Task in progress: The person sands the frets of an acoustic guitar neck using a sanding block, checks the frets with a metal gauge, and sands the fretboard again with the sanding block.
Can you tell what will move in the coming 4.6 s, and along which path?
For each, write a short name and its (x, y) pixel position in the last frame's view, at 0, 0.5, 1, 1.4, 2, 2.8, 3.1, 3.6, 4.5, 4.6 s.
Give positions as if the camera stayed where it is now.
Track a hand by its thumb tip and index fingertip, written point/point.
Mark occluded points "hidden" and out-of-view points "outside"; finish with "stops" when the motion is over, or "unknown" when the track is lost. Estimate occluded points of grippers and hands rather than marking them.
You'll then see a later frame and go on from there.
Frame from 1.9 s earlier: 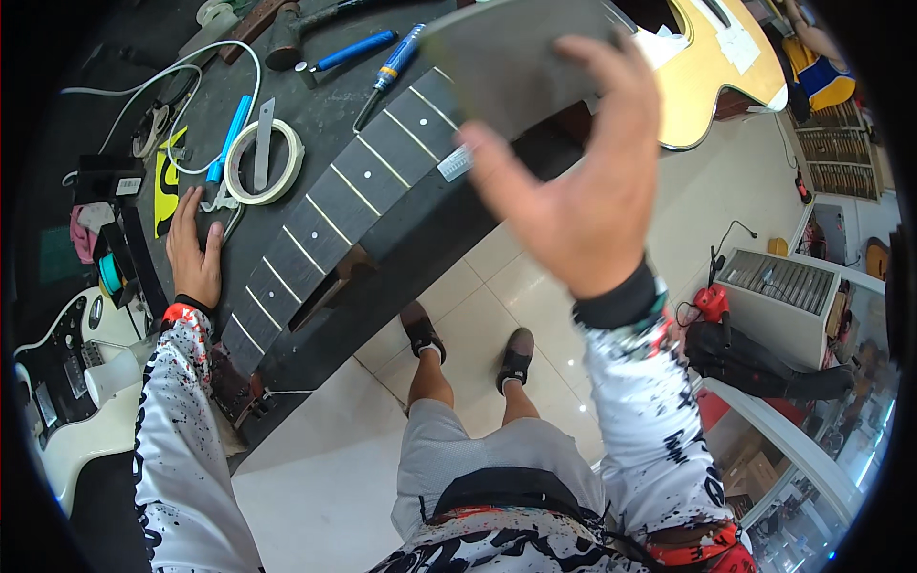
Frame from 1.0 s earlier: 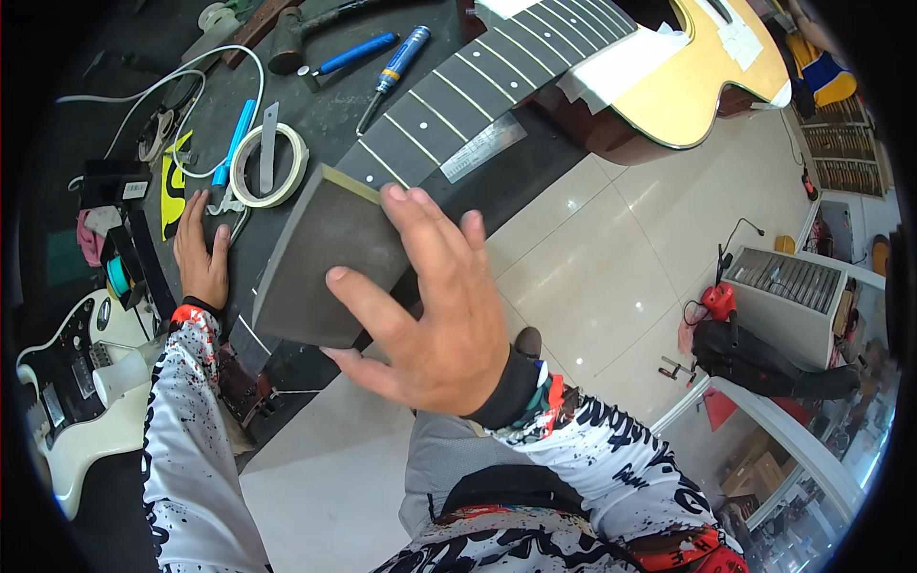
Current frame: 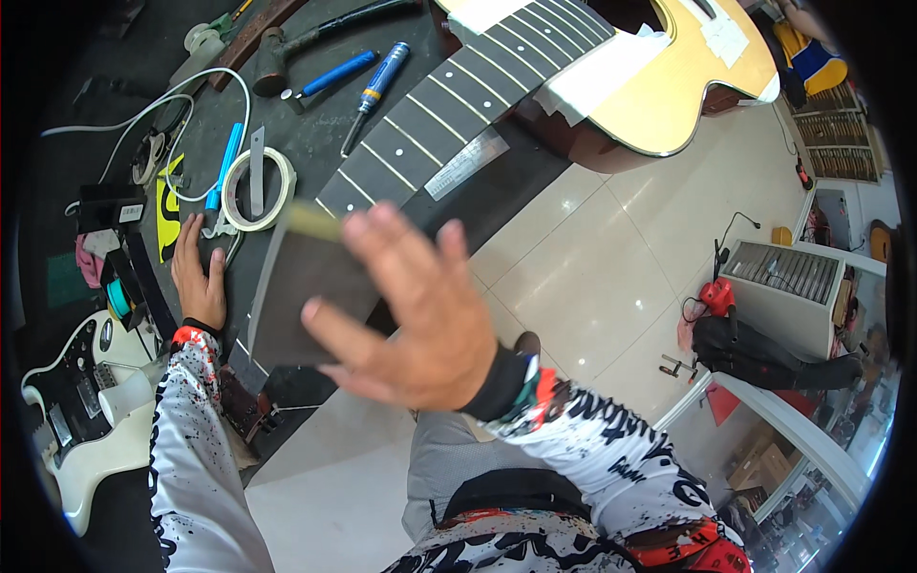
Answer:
gray sanding block: (312, 286) (688, 8) (587, 22) (623, 1) (543, 36) (578, 23) (697, 9) (635, 10) (587, 11) outside
right hand: (345, 349)/(321, 283) (675, 50)/outside (579, 93)/outside (615, 51)/outside (557, 110)/outside (590, 83)/outside (682, 46)/outside (633, 58)/outside (585, 71)/outside (615, 53)/outside

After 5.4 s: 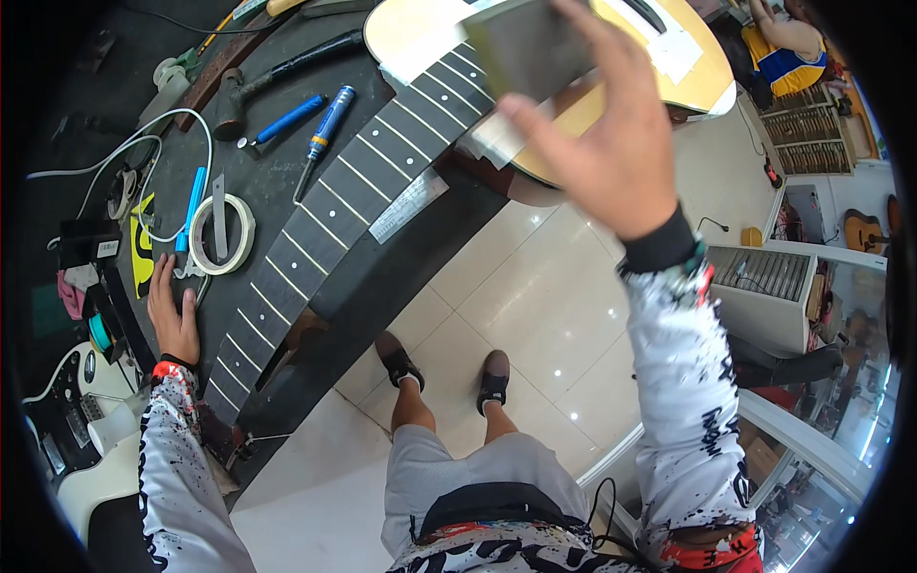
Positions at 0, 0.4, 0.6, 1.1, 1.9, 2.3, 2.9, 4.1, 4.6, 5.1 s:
gray sanding block: (530, 46) (486, 69) (578, 28) (525, 60) (392, 165) (504, 66) (480, 79) (520, 53) (423, 113) (304, 273)
right hand: (507, 119)/(550, 5) (482, 142)/(513, 18) (568, 77)/outside (512, 126)/(566, 19) (414, 243)/(407, 108) (497, 141)/(544, 24) (470, 159)/(508, 43) (508, 120)/(551, 18) (432, 189)/(463, 64) (338, 335)/(295, 241)

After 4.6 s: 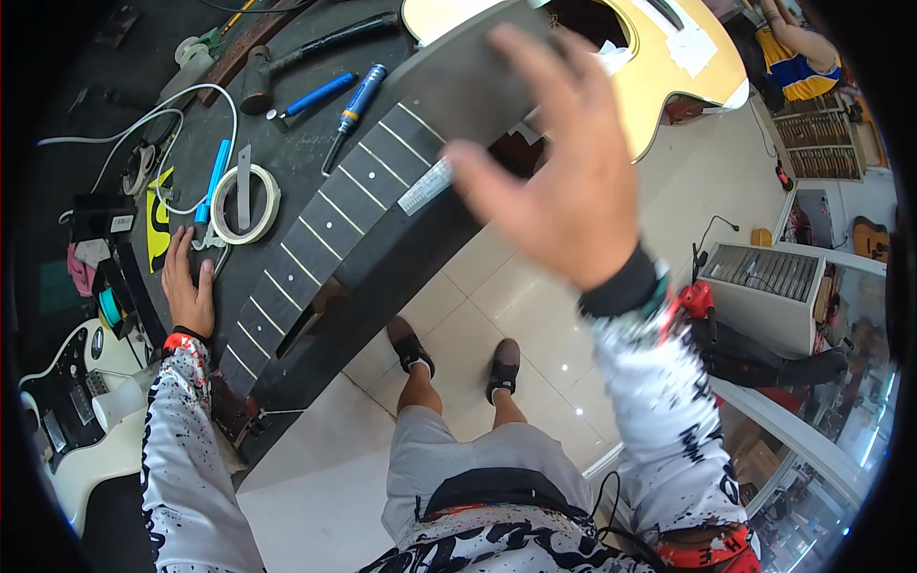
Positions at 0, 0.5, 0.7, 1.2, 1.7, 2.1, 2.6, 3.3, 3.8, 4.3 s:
gray sanding block: (473, 79) (346, 224) (468, 82) (408, 132) (315, 241) (278, 313) (310, 265) (259, 359) (263, 351) (306, 289)
right hand: (476, 152)/(514, 36) (373, 294)/(345, 186) (452, 169)/(482, 47) (409, 221)/(414, 103) (340, 308)/(314, 217) (313, 359)/(269, 293) (330, 321)/(312, 243) (286, 395)/(249, 347) (296, 377)/(260, 329) (318, 333)/(304, 270)

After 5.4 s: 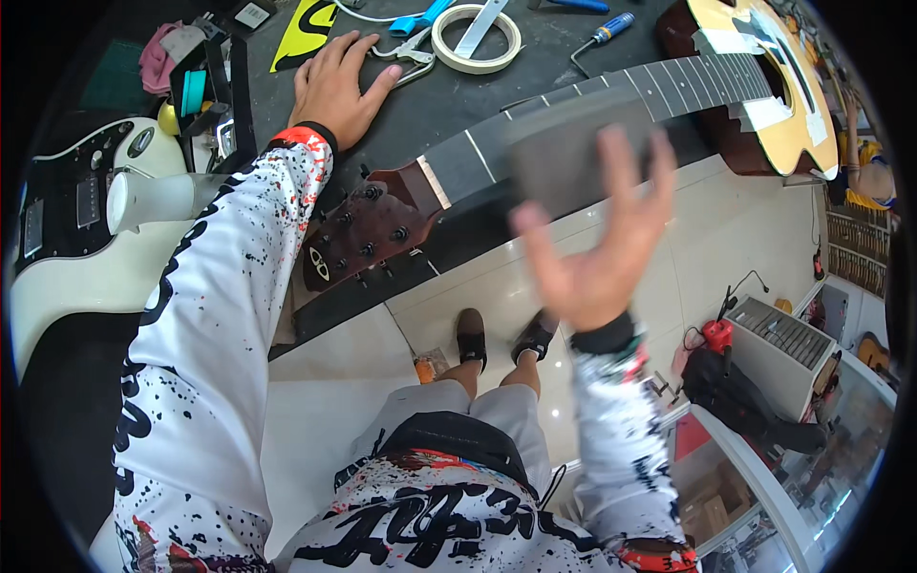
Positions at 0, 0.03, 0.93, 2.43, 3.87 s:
gray sanding block: (580, 150) (535, 170) (702, 258) outside hidden
right hand: (526, 205)/(606, 123) (503, 219)/(580, 133) (659, 291)/(726, 258) outside unknown

